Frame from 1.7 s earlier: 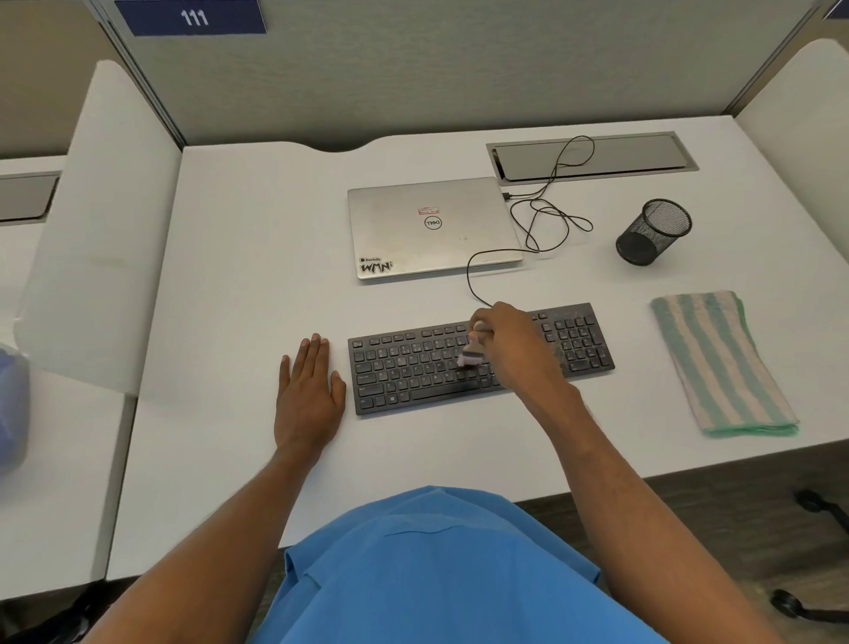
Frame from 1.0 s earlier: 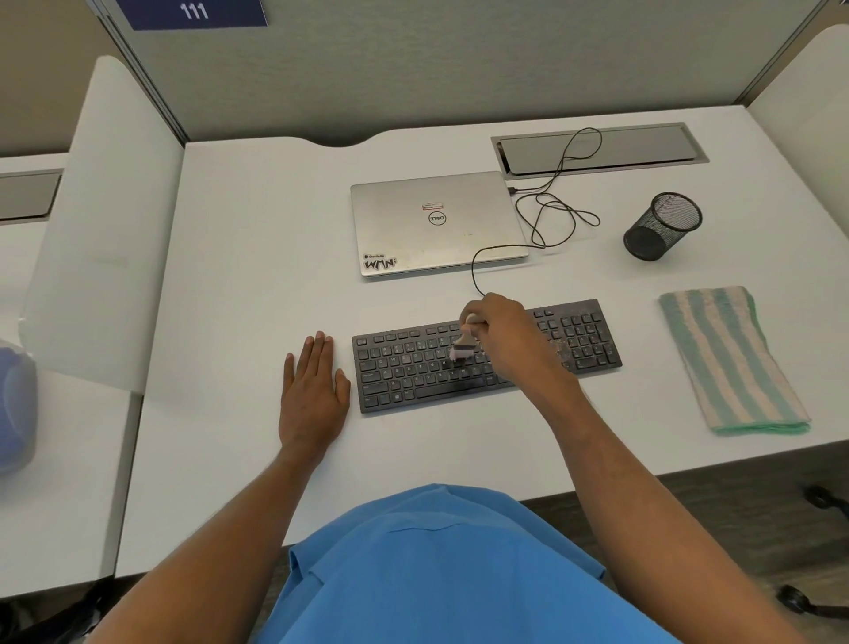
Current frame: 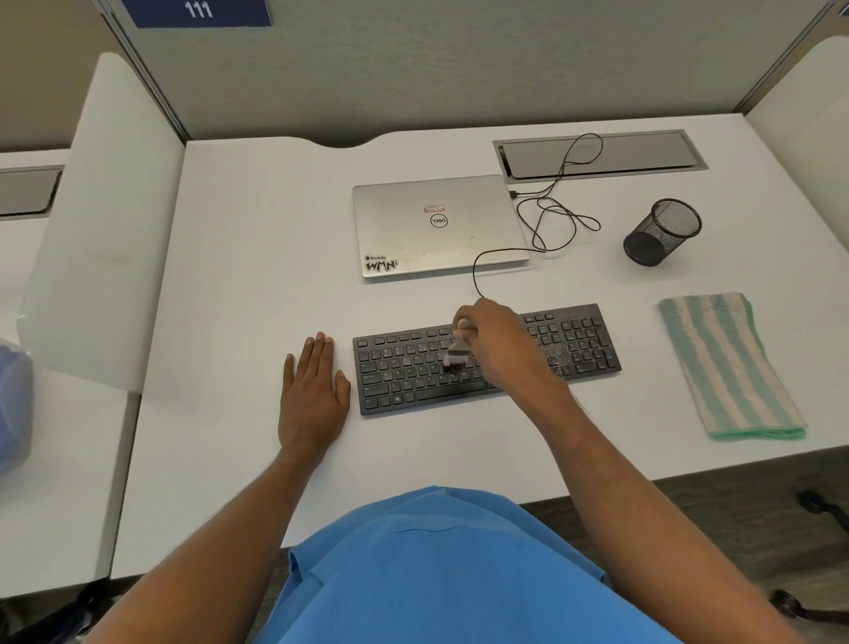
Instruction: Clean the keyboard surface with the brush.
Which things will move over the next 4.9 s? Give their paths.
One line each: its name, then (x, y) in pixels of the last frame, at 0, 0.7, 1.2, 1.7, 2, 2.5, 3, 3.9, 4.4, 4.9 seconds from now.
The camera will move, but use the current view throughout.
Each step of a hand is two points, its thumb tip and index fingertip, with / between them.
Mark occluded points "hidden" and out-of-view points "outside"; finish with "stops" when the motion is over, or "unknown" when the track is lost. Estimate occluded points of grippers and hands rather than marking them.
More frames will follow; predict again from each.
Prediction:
small cleaning brush: (459, 347) (463, 345) (464, 331) (470, 329) (503, 321) (470, 308) (514, 304) (488, 315) (476, 309) (493, 304)
left hand: (335, 375)/(323, 342) (336, 375)/(323, 342) (336, 374)/(323, 342) (335, 374)/(323, 342) (334, 373)/(324, 343) (366, 374)/(356, 342) (389, 385)/(381, 346) stops
right hand: (471, 327)/(465, 326) (481, 330)/(473, 332) (477, 313)/(467, 318) (487, 311)/(477, 315) (516, 309)/(505, 312) (479, 285)/(489, 306) (521, 283)/(522, 300) (495, 298)/(493, 305) (479, 293)/(478, 302) (496, 286)/(486, 290)

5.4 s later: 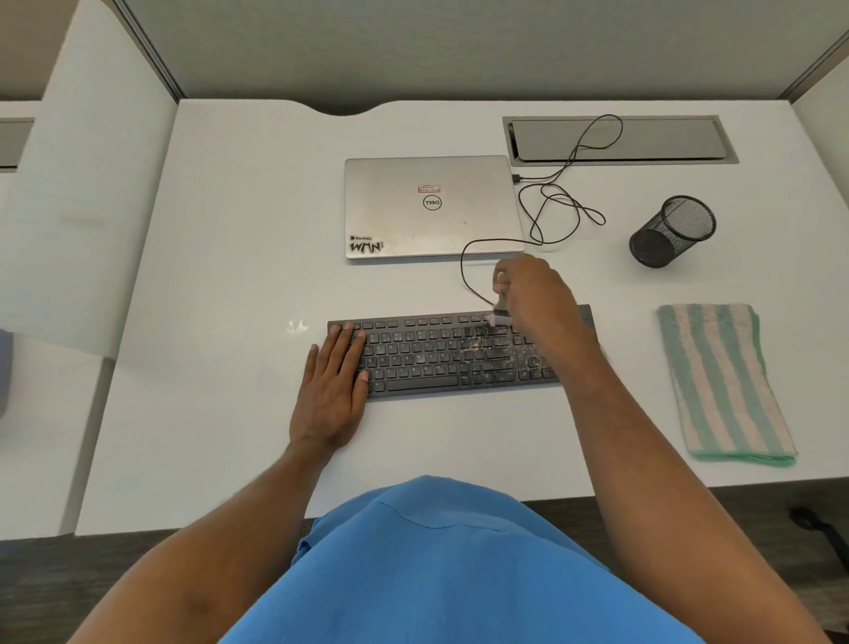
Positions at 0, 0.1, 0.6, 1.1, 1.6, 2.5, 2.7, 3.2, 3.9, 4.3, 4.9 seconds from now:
small cleaning brush: (501, 305) (498, 299) (479, 299) (480, 298) (469, 300) (490, 295) (488, 297) (476, 304) (483, 320) (485, 310) (486, 312)
right hand: (509, 296)/(498, 296) (503, 288)/(496, 289) (487, 266)/(488, 283) (500, 279)/(490, 284) (490, 284)/(478, 286) (507, 266)/(505, 287) (502, 272)/(500, 293) (486, 279)/(491, 303) (495, 287)/(497, 305) (505, 291)/(495, 295) (504, 293)/(495, 294)

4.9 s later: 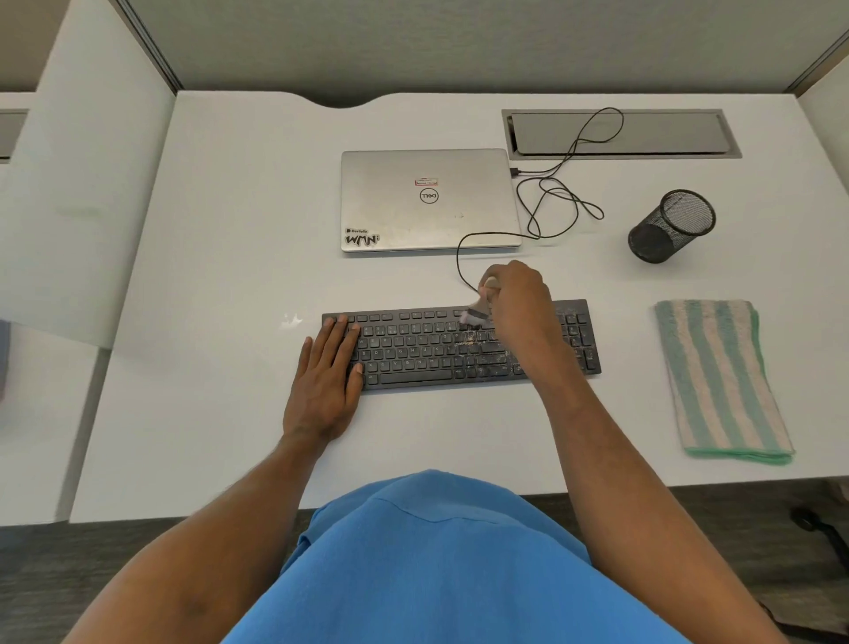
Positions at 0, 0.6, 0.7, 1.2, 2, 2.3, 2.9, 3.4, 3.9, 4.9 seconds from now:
small cleaning brush: (479, 305) (474, 311) (475, 302) (477, 306) (476, 324) (472, 313) (476, 316) (476, 322) (477, 310) (476, 310)
right hand: (497, 286)/(488, 287) (491, 279)/(493, 303) (492, 276)/(496, 303) (493, 283)/(497, 307) (487, 291)/(489, 313) stops

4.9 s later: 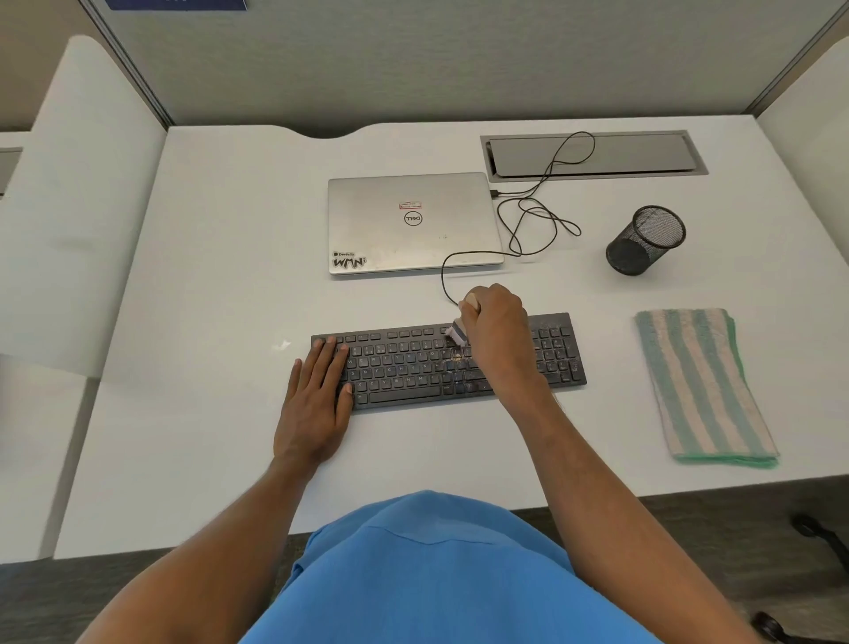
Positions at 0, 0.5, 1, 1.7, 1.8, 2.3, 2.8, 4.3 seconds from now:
small cleaning brush: (460, 325) (462, 322) (438, 337) (450, 337) (470, 335) (459, 347) (463, 352) (432, 347)
right hand: (467, 303)/(473, 323) (474, 302)/(477, 324) (448, 321)/(444, 327) (472, 321)/(463, 326) (486, 317)/(476, 322) (472, 318)/(474, 342) (475, 323)/(480, 346) (439, 333)/(435, 337)

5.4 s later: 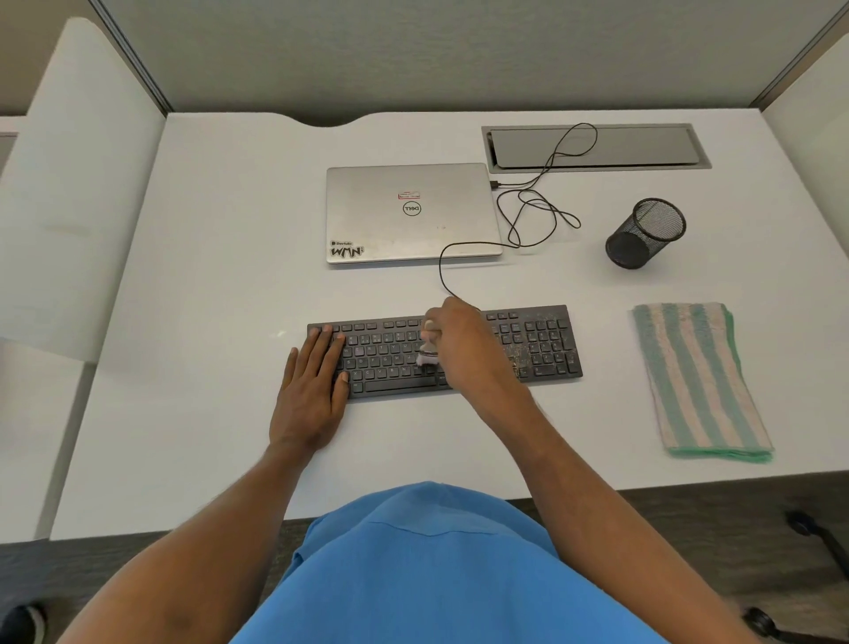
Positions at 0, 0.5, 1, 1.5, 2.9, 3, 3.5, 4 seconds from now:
small cleaning brush: (428, 348) (450, 346) (473, 343) (460, 348) (451, 329) stops

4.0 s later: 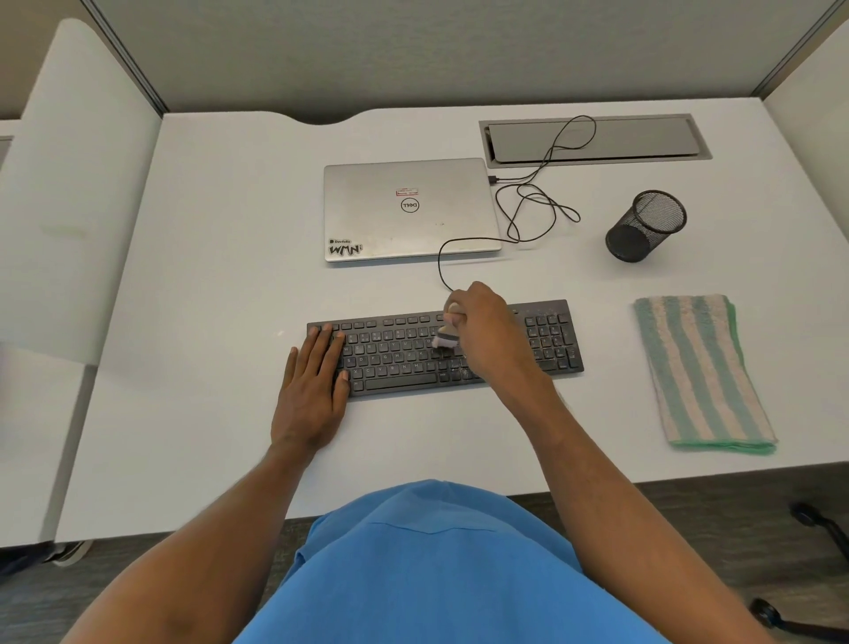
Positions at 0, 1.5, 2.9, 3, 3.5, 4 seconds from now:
small cleaning brush: (448, 332) (469, 340) (471, 366) (466, 347) (462, 360) (455, 364)
right hand: (464, 315)/(460, 319) (487, 310)/(486, 330) (486, 329)/(485, 346) (486, 320)/(485, 342) (476, 328)/(478, 340) (472, 333)/(473, 350)

